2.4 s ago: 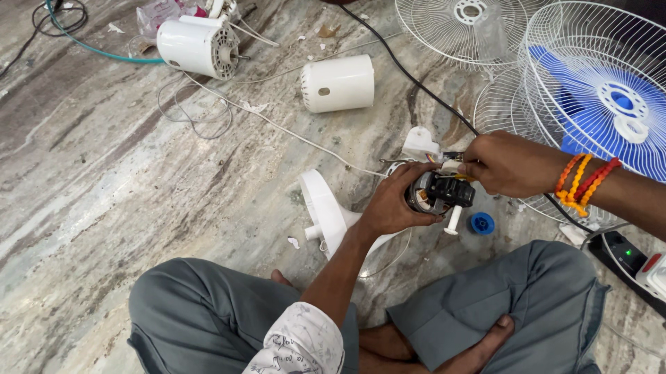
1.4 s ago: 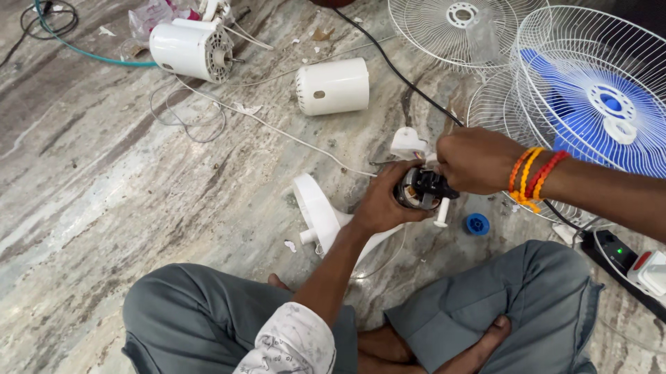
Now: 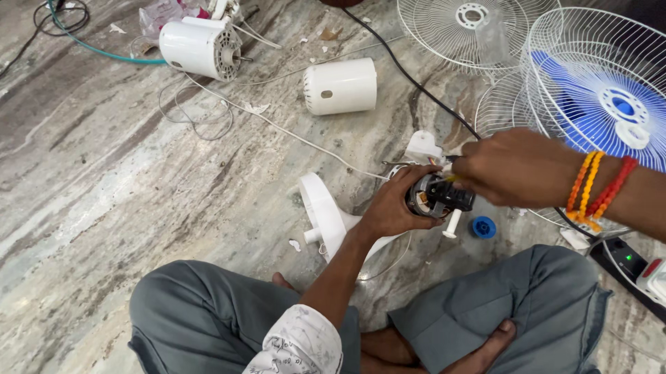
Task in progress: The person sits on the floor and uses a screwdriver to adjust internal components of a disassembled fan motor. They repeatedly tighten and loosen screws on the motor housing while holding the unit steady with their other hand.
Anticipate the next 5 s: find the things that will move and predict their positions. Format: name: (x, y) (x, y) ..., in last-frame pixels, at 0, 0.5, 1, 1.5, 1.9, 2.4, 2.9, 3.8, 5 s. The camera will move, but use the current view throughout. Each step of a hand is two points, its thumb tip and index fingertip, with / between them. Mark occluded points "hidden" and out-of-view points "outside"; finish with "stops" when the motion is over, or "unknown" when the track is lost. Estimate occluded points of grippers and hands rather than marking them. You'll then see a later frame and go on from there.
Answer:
fan motor with black gearbox: (435, 195) (434, 198) (433, 198) (432, 197) (428, 192) (426, 192) (430, 190) (434, 174) (412, 176)
white plastic fan base: (337, 223) (337, 223) (337, 223) (337, 223) (337, 223) (337, 223) (337, 223) (343, 225) (371, 255)
left hand: (439, 227)/(438, 166) (437, 230)/(436, 170) (439, 231)/(436, 170) (439, 230)/(438, 170) (436, 223)/(432, 165) (438, 221)/(431, 165) (439, 221)/(433, 164) (444, 200)/(420, 155) (418, 176)/(401, 134)
right hand: (465, 190)/(469, 180) (467, 193)/(474, 191) (471, 193)/(477, 194) (461, 193)/(482, 195) (456, 194)/(468, 188) (470, 191)/(474, 187) (468, 189)/(483, 187) (450, 197)/(449, 199) (447, 197)/(452, 182)

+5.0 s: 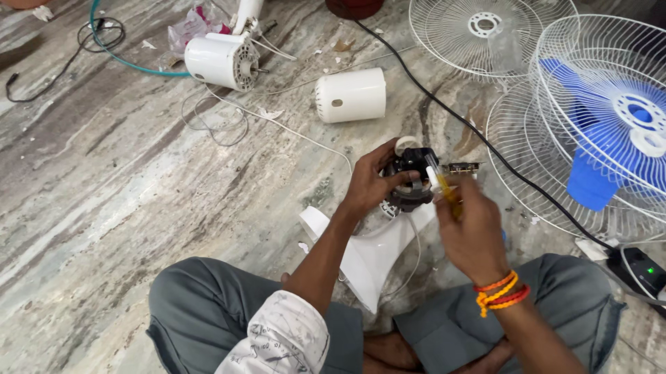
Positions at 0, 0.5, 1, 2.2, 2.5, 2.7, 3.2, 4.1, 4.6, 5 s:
yellow-handled screwdriver: (443, 184) (422, 187) stops
right hand: (437, 196)/(443, 182) (420, 199)/(428, 195) (418, 197)/(426, 192) (421, 191)/(412, 193) (420, 193)/(421, 198) (424, 197)/(426, 188) (425, 191)/(423, 182) (426, 189)/(428, 192) (418, 190)/(426, 196) (424, 190)/(426, 195)

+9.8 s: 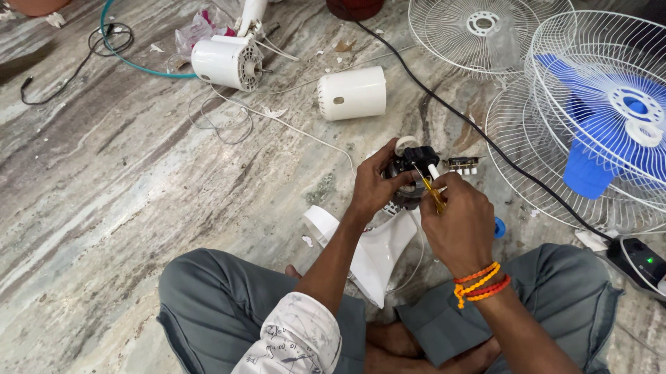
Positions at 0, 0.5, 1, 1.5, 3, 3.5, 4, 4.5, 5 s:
fan motor with black gearbox: (411, 176) (410, 176) (412, 177) (413, 177) (404, 183) (401, 182) (398, 182) (394, 185) (391, 186)
yellow-handled screwdriver: (428, 185) (437, 181) (429, 159) (435, 159) (431, 149) (457, 152) (432, 190) (433, 205) (429, 211)
white plastic fan base: (370, 247) (370, 247) (370, 247) (370, 247) (374, 237) (374, 239) (372, 244) (376, 257) (380, 262)
left hand: (413, 178)/(397, 139) (413, 177)/(397, 140) (415, 179)/(403, 141) (414, 179)/(399, 141) (411, 191)/(392, 153) (409, 189)/(388, 151) (407, 183)/(389, 152) (395, 187)/(381, 150) (389, 187)/(387, 153)
right hand: (427, 193)/(435, 185) (417, 178)/(423, 188) (416, 161)/(425, 172) (419, 168)/(423, 170) (432, 155)/(431, 150) (438, 149)/(443, 168) (422, 190)/(421, 208) (431, 215)/(428, 209) (426, 218)/(423, 216)

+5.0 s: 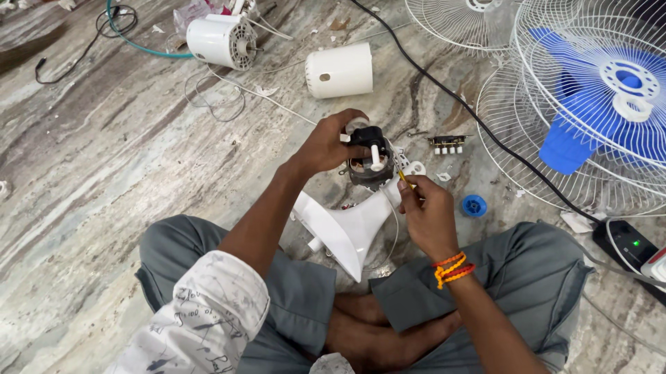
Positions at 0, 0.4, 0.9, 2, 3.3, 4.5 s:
yellow-handled screwdriver: (404, 179) (399, 176) (400, 176) (395, 167) (401, 171) (402, 174)

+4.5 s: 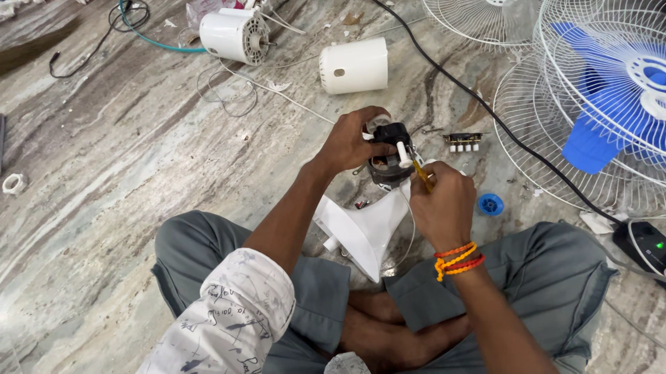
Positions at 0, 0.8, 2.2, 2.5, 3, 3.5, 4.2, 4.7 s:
yellow-handled screwdriver: (420, 171) (419, 166) (425, 172) (437, 160) (429, 150) (438, 146) (465, 152) (446, 142)
right hand: (417, 174)/(422, 175) (420, 166)/(424, 175) (420, 178)/(426, 180) (416, 164)/(416, 163) (411, 147)/(409, 163) (409, 151)/(411, 153) (441, 158)/(442, 155) (437, 153)/(442, 149)

